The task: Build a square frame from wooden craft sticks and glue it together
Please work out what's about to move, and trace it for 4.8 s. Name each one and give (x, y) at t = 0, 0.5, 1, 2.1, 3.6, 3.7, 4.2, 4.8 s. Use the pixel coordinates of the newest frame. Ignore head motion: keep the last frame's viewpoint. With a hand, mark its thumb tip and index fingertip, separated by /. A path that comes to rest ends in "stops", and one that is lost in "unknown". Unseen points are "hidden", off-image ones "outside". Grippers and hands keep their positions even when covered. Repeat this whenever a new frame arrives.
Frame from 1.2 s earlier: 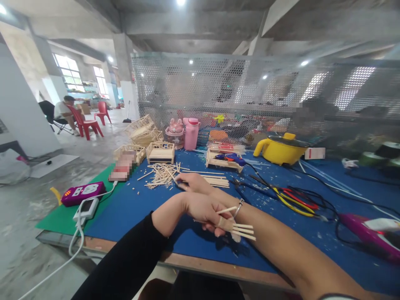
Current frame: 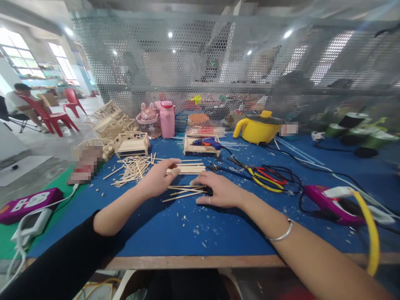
small bunch of wooden sticks: (184, 193) (190, 177) (189, 178) hidden hidden hidden hidden hidden
wooden craft stick: hidden hidden hidden (190, 192) (179, 212) (173, 212) (170, 209) (170, 209)
left hand: (201, 177)/(203, 171) (197, 190)/(198, 193) (196, 181)/(197, 177) (191, 184)/(193, 186) (202, 199)/(201, 182) (199, 199)/(201, 180) (192, 187)/(191, 174) (160, 175)/(161, 171)
right hand: (220, 203)/(215, 192) (223, 183)/(217, 182) (229, 179)/(222, 178) (214, 202)/(219, 208) (227, 181)/(228, 181) (226, 187)/(226, 186) (224, 187)/(224, 186) (223, 183)/(222, 184)

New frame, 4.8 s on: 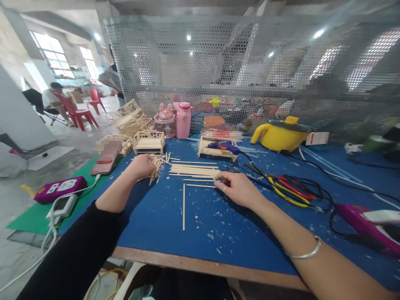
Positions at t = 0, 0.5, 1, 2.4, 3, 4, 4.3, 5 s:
wooden craft stick: (184, 207) (184, 207) (184, 207) (184, 207) (184, 207) (190, 207) (185, 197) (185, 197)
wooden craft stick: hidden hidden (205, 215) (207, 221) (220, 225) (227, 221) stops
long wooden craft stick: hidden hidden hidden hidden (166, 168) (170, 204) (165, 199) (165, 199)
left hand: (176, 172)/(176, 169) (178, 173)/(175, 162) (237, 223)/(225, 184) (154, 154)/(153, 160) (189, 172)/(190, 165) (194, 194)/(199, 176) (206, 187)/(203, 182) (205, 199)/(208, 174)
right hand: (239, 187)/(237, 189) (238, 186)/(238, 188) (224, 197)/(228, 205) (222, 202)/(225, 208) (236, 208)/(240, 213) (219, 206)/(209, 203) (237, 188)/(228, 183) (239, 193)/(235, 194)

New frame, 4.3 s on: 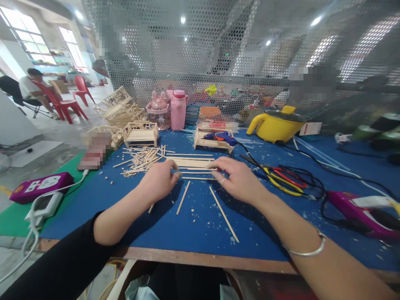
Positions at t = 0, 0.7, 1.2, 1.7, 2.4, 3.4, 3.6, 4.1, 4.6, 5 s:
wooden craft stick: (183, 197) (183, 197) (183, 197) (183, 197) (183, 197) (183, 197) (183, 197) (183, 197) (176, 184) (177, 182)
thin wooden craft stick: (197, 173) (197, 173) (197, 173) (197, 173) (197, 173) (198, 165) (198, 169) stops
left hand: (202, 179)/(198, 175) (201, 192)/(204, 167) (201, 182)/(200, 163) (184, 166)/(186, 166) (163, 166)/(167, 167) (201, 173)/(205, 174) (204, 178)/(208, 181) (204, 177)/(204, 172) (200, 195)/(202, 188) (202, 192)/(201, 190)
right hand: (234, 180)/(225, 175) (235, 185)/(231, 186) (240, 181)/(235, 179) (246, 175)/(241, 173) (241, 178)/(235, 173) (236, 181)/(231, 181) (232, 183)/(228, 184) (236, 182)/(229, 179) (237, 186)/(239, 189) (237, 184)/(236, 185)

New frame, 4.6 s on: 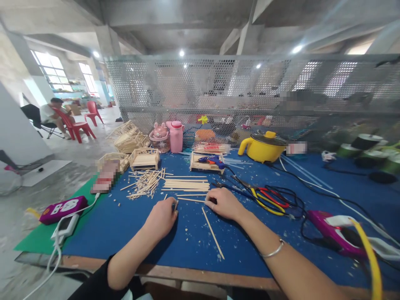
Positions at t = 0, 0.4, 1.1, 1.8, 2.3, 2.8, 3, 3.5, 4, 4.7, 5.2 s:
wooden craft stick: (176, 206) (176, 204) (176, 216) (176, 216) (176, 216) (176, 216) (176, 216) (176, 219) (174, 215) stops
wooden craft stick: (213, 233) (213, 233) (213, 233) (213, 233) (213, 233) (213, 233) (213, 233) (218, 234) (217, 230) (215, 225) (215, 225)
long wooden craft stick: (159, 217) (159, 217) (159, 217) (159, 217) (161, 211) (161, 192) (168, 194) hidden hidden hidden hidden
left hand: (196, 216)/(198, 209) (198, 213)/(197, 211) (192, 190)/(195, 194) (195, 198)/(194, 190) (185, 204)/(179, 205) (186, 189)/(187, 193) (186, 199)/(183, 202) (199, 211)/(199, 206) (195, 209)/(195, 206) (197, 206)/(197, 203) (203, 201)/(204, 204)
right hand: (228, 206)/(230, 209) (227, 205)/(227, 206) (242, 202)/(241, 199) (236, 197)/(235, 198) (236, 196)/(234, 196) (233, 196)/(232, 197) (231, 203)/(229, 204) (233, 222)/(231, 227) (229, 214)/(228, 219) (235, 205)/(237, 206) (233, 214)/(228, 218)

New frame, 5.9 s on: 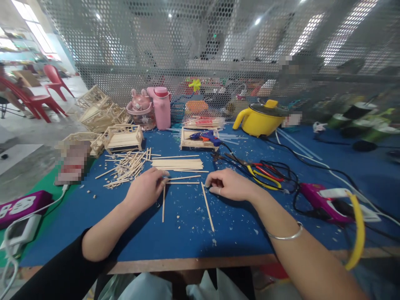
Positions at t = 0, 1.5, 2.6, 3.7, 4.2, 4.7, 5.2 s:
long wooden craft stick: hidden hidden hidden hidden hidden (141, 197) (156, 185)
left hand: (188, 181)/(190, 179) (224, 203)/(224, 203) (184, 185)/(179, 189) (188, 196)/(183, 196) (184, 196)/(185, 196) (175, 180)/(172, 180) (174, 192)/(179, 183)
right hand: (236, 194)/(231, 193) (251, 208)/(232, 197) (236, 181)/(230, 185) (232, 181)/(226, 185) (231, 180)/(224, 182) (230, 187)/(228, 188) (227, 189)/(220, 188)

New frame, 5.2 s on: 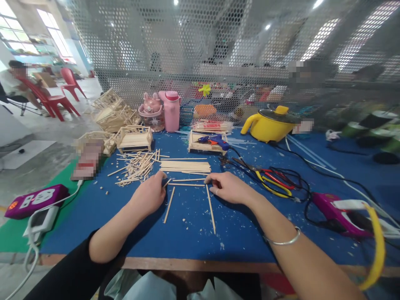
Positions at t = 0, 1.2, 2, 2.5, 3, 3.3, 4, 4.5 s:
wooden craft stick: (169, 204) (162, 201) (162, 201) (162, 201) (162, 201) (162, 200) (156, 197) (164, 203)
left hand: (182, 192)/(187, 184) (187, 194)/(184, 172) (182, 186)/(180, 171) (182, 186)/(185, 172) (183, 188)/(187, 173) (188, 195)/(185, 174) (186, 193)/(186, 190) (197, 201)/(194, 196)
right hand: (234, 193)/(228, 191) (232, 194)/(230, 193) (233, 194)/(230, 194) (228, 202)/(224, 205) (227, 202)/(223, 204) (228, 195)/(224, 194) (235, 198)/(231, 197) (236, 207)/(232, 207)

